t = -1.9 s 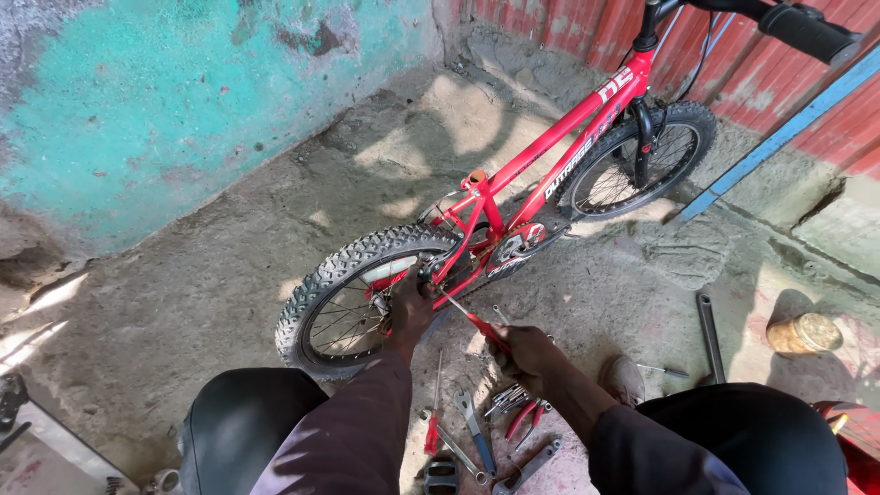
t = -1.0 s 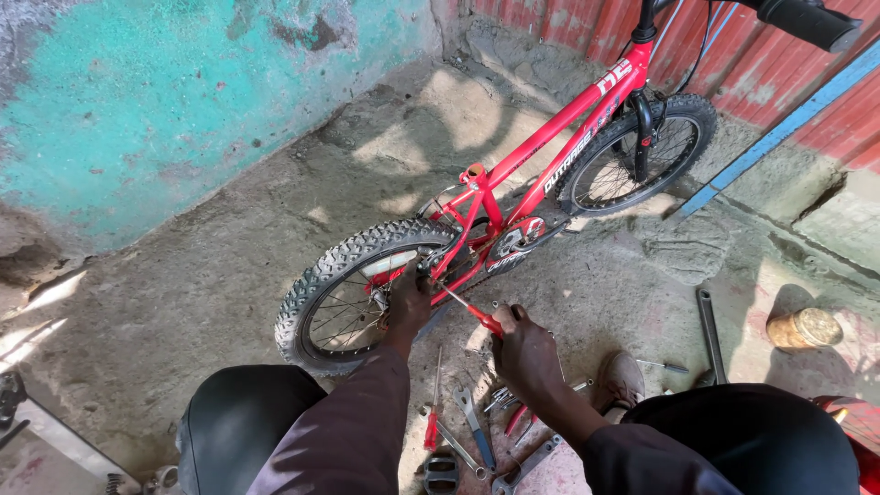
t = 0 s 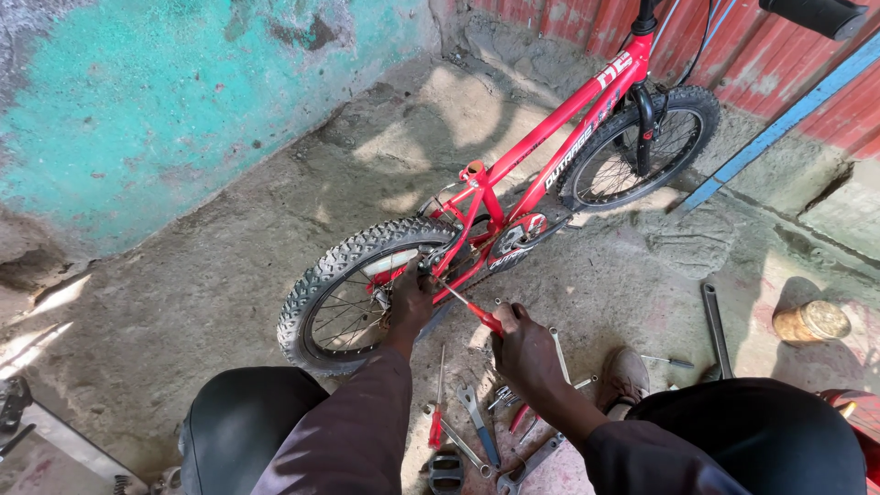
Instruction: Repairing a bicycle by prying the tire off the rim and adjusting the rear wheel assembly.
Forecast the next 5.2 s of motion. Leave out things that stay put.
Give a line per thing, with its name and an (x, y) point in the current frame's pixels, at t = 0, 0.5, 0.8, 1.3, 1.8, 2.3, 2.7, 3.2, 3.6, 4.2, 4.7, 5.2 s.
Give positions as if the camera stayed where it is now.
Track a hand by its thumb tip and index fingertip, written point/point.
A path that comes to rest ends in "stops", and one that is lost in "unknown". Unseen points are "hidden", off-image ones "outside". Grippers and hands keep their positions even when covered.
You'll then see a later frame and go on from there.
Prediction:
left hand: (429, 281)/(425, 259) (430, 279)/(426, 258) (418, 263)/(422, 259) (426, 277)/(424, 261) (427, 282)/(423, 262) (424, 279)/(420, 259) (427, 277)/(423, 258) (423, 282)/(420, 259) (429, 278)/(422, 260) (424, 281)/(419, 261) (429, 280)/(423, 261) (417, 271)/(414, 260)
right hand: (496, 337)/(496, 324) (495, 338)/(494, 327) (483, 342)/(488, 335) (487, 331)/(492, 344) (490, 322)/(498, 339) (487, 328)/(498, 331) (490, 318)/(485, 331) (487, 321)/(489, 330) (487, 332)/(494, 327) (485, 324)/(490, 332) (496, 317)/(488, 328) (485, 332)/(491, 326)

